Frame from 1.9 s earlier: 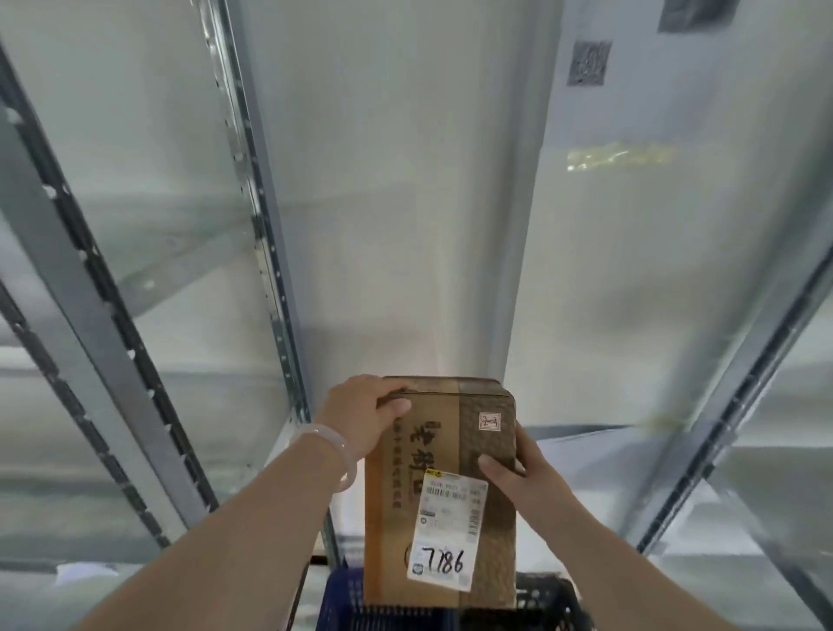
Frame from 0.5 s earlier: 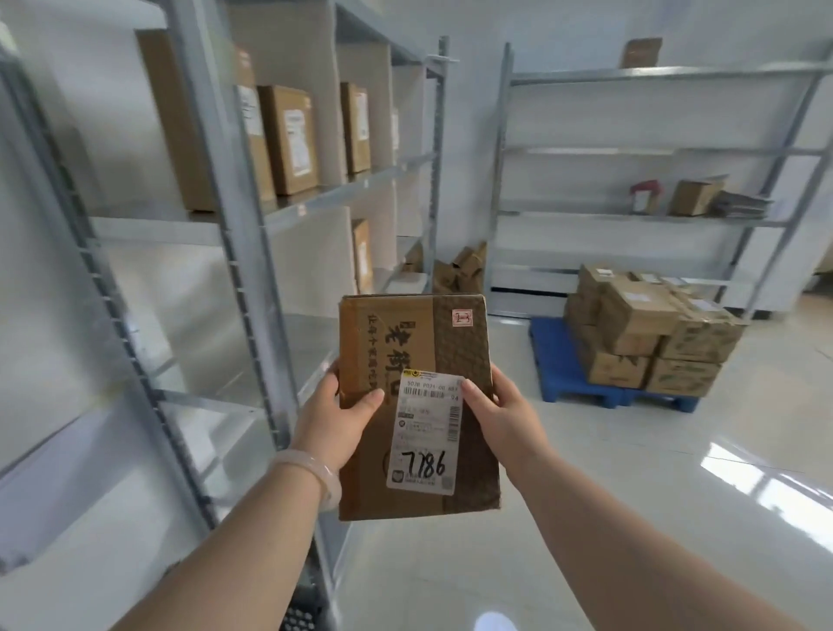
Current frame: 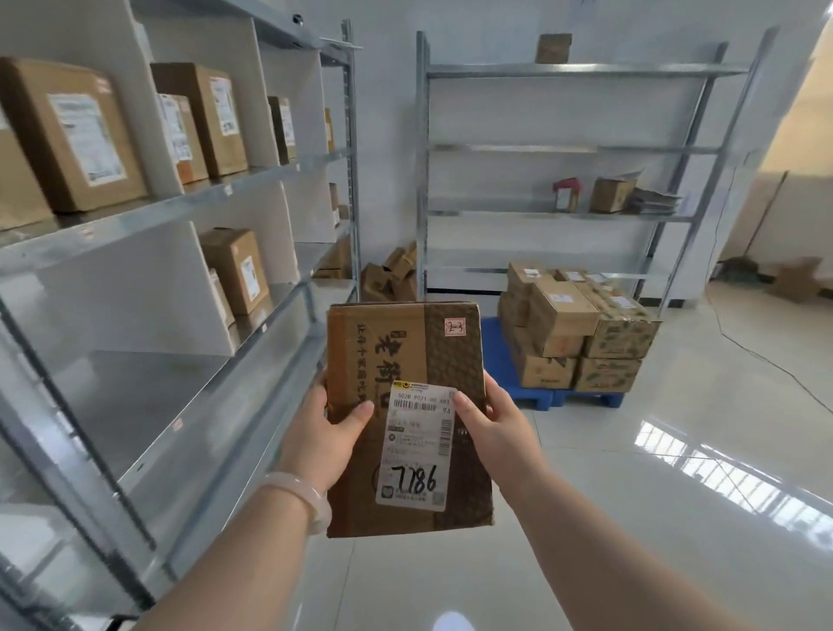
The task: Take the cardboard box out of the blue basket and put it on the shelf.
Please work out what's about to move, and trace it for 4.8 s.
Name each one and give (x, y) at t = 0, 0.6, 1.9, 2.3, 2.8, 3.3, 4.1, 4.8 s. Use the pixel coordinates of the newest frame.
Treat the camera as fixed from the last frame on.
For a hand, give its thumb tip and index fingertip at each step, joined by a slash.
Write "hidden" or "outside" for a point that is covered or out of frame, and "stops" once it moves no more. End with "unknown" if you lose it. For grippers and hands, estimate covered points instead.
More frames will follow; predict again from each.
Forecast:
brown box with dark patterned band and 7786 label: (407, 419) (385, 308) (401, 236) (369, 217) (339, 205) (317, 207) (301, 210) (309, 203)
left hand: (368, 394)/(347, 379) (365, 302)/(357, 293) (385, 242)/(379, 240) (357, 223)/(351, 221) (330, 217)/(319, 210) (314, 226)/(298, 220) (297, 230)/(282, 222) (317, 230)/(300, 230)
right hand: (456, 389)/(469, 362) (418, 302)/(437, 287) (414, 237)/(418, 233) (381, 218)/(386, 214) (348, 216)/(348, 206) (323, 225)/(317, 217) (306, 229)/(299, 220) (323, 244)/(313, 235)

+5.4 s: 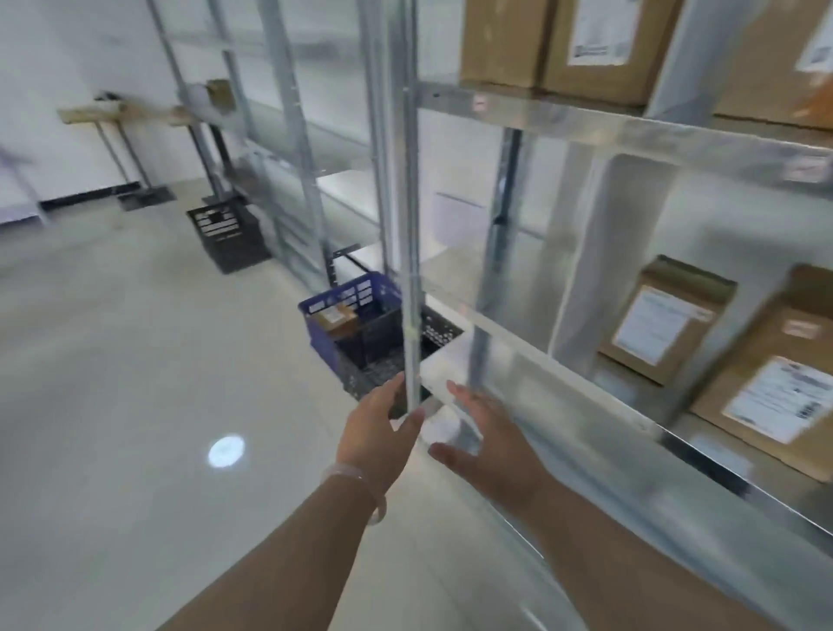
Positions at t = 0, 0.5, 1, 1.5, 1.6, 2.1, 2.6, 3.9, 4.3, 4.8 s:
taped brown box with wide white label: (336, 320) (336, 320) (336, 320) (336, 320) (336, 320) (336, 320) (336, 320) (338, 294) (337, 222) (305, 96)
left hand: (420, 407)/(404, 374) (320, 320)/(302, 302) (268, 259)/(255, 247) (256, 217)/(258, 210) (264, 212)/(265, 206) (293, 211)/(296, 204) (314, 254)/(320, 253) (335, 285)/(340, 282) (334, 213)/(343, 210) (302, 81)/(317, 71)
right hand: (427, 445)/(444, 380) (316, 331)/(330, 302) (266, 265)/(278, 241) (258, 230)/(275, 215) (268, 228)/(285, 215) (304, 218)/(324, 213) (316, 266)/(334, 268) (344, 298)/(357, 300) (342, 223)/(355, 222) (300, 92)/(315, 81)

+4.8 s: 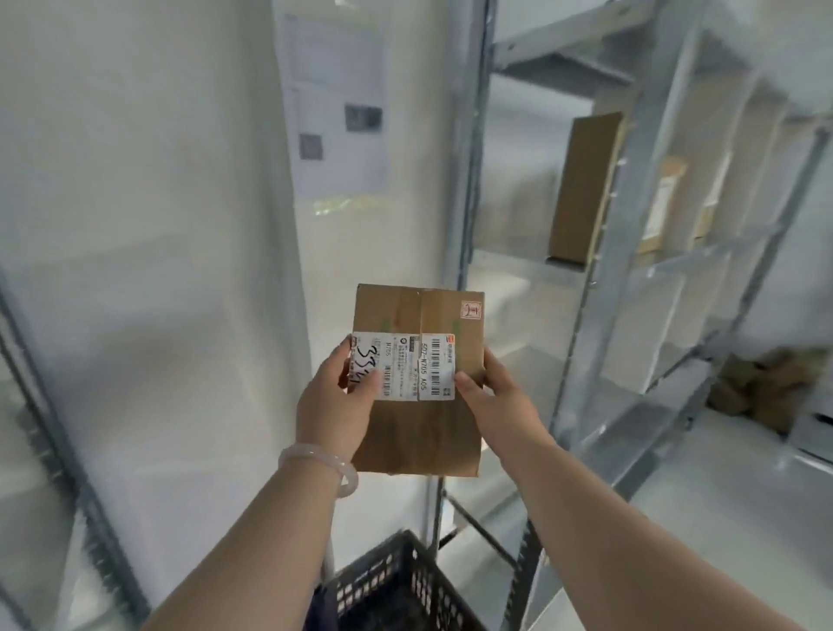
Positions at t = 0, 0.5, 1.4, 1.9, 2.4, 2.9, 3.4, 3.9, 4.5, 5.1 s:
taped brown box with wide white label: (416, 381) (800, 408) (684, 365) (612, 363) (582, 377) (560, 371) stops
left hand: (375, 365)/(357, 335) (760, 387)/(712, 346) (664, 360)/(636, 343) (609, 370)/(595, 361) (592, 386)/(566, 378) (569, 386)/(548, 374) (578, 385)/(545, 381) (614, 427)/(586, 424) (559, 619)/(517, 616) outside
right hand: (462, 371)/(477, 336) outside (704, 372)/(707, 349) (629, 378)/(626, 364) (602, 395)/(589, 374) (581, 392)/(570, 367) (587, 400)/(578, 368) (626, 445)/(606, 416) outside/(539, 579) outside/(390, 624)

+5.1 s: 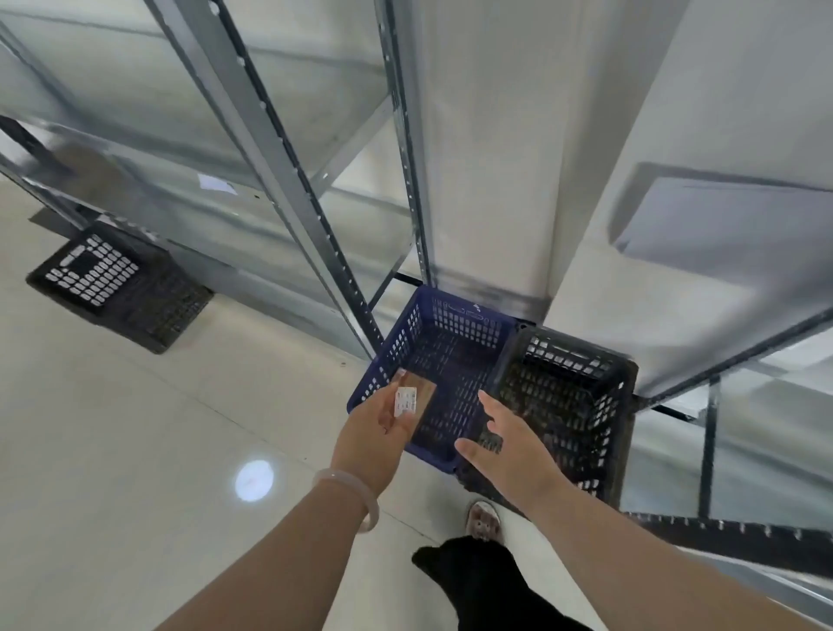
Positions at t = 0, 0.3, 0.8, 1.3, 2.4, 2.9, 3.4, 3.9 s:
small box with red stripe and red print: (409, 401) (409, 401) (409, 401) (407, 401) (483, 270) outside hidden hidden
left hand: (409, 407)/(408, 390) (412, 359)/(407, 343) (404, 383)/(407, 372) (398, 402)/(400, 366) (463, 256)/(451, 226) outside unknown
right hand: (456, 441)/(478, 389) (472, 382)/(491, 351) (427, 408)/(441, 391) (412, 413)/(430, 407) (519, 270)/(527, 260) (690, 44)/outside unknown

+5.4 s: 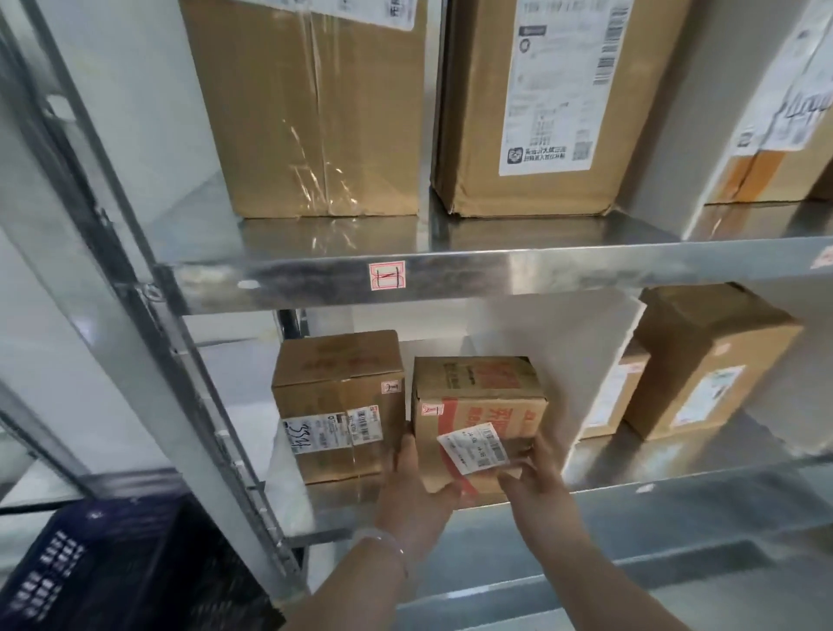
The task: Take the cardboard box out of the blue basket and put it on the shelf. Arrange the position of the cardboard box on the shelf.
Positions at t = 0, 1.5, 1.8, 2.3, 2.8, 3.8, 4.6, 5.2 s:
small box with red stripe and red print: (476, 427) (499, 349) (499, 349) (499, 349) (499, 349) (499, 349) hidden hidden
medium brown box with printed white label: (553, 98) (553, 98) (553, 98) (559, 68) (566, 41) (702, 11) (702, 11) hidden
box with orange tape and 4044 label: (778, 111) (778, 111) (778, 111) (778, 111) (778, 111) (766, 102) (712, 111) (712, 111)
left hand: (478, 478)/(436, 436) (555, 260)/(570, 177) (608, 67)/outside (540, 124)/(480, 78) (558, 102)/(494, 57) (815, 121)/(714, 77) outside outside
right hand: (503, 477)/(508, 425) (580, 301)/(614, 184) (610, 120)/(641, 7) (543, 183)/(581, 111) (570, 210)/(630, 69) outside outside outside

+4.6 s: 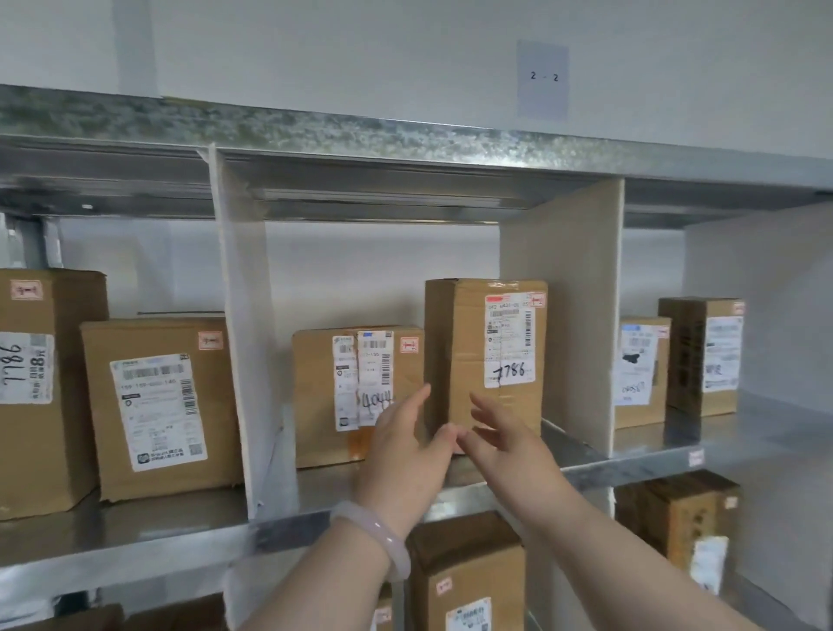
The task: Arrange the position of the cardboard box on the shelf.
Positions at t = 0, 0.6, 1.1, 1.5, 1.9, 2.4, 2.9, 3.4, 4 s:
small box with 040563 label: (640, 372) (640, 372) (628, 369) (617, 370) (600, 371) stops
left hand: (453, 415)/(433, 375) (705, 423)/(680, 385) (664, 409)/(635, 377) (660, 403)/(644, 374) (785, 389)/(759, 361) outside outside outside outside
right hand: (452, 423)/(469, 383) (699, 421)/(697, 390) (685, 405)/(667, 384) (686, 400)/(666, 378) (793, 398)/(773, 370) outside outside outside outside

